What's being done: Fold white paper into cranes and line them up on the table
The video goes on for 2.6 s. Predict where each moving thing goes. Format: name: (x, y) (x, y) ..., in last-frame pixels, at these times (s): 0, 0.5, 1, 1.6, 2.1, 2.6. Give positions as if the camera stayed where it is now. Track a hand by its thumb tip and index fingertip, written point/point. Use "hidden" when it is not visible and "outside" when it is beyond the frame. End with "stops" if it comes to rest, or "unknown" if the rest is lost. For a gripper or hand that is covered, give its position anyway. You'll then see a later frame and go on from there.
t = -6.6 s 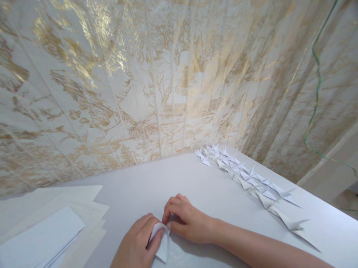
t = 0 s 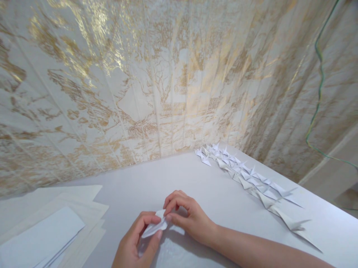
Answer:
partly folded white paper crane: (156, 224) (159, 223) (158, 222) (159, 222) (160, 217) (160, 225)
right hand: (163, 218)/(165, 221) (164, 219)/(166, 219) (164, 216)/(169, 222) (164, 217)/(170, 222) (167, 209)/(171, 215) (162, 223)/(168, 226)

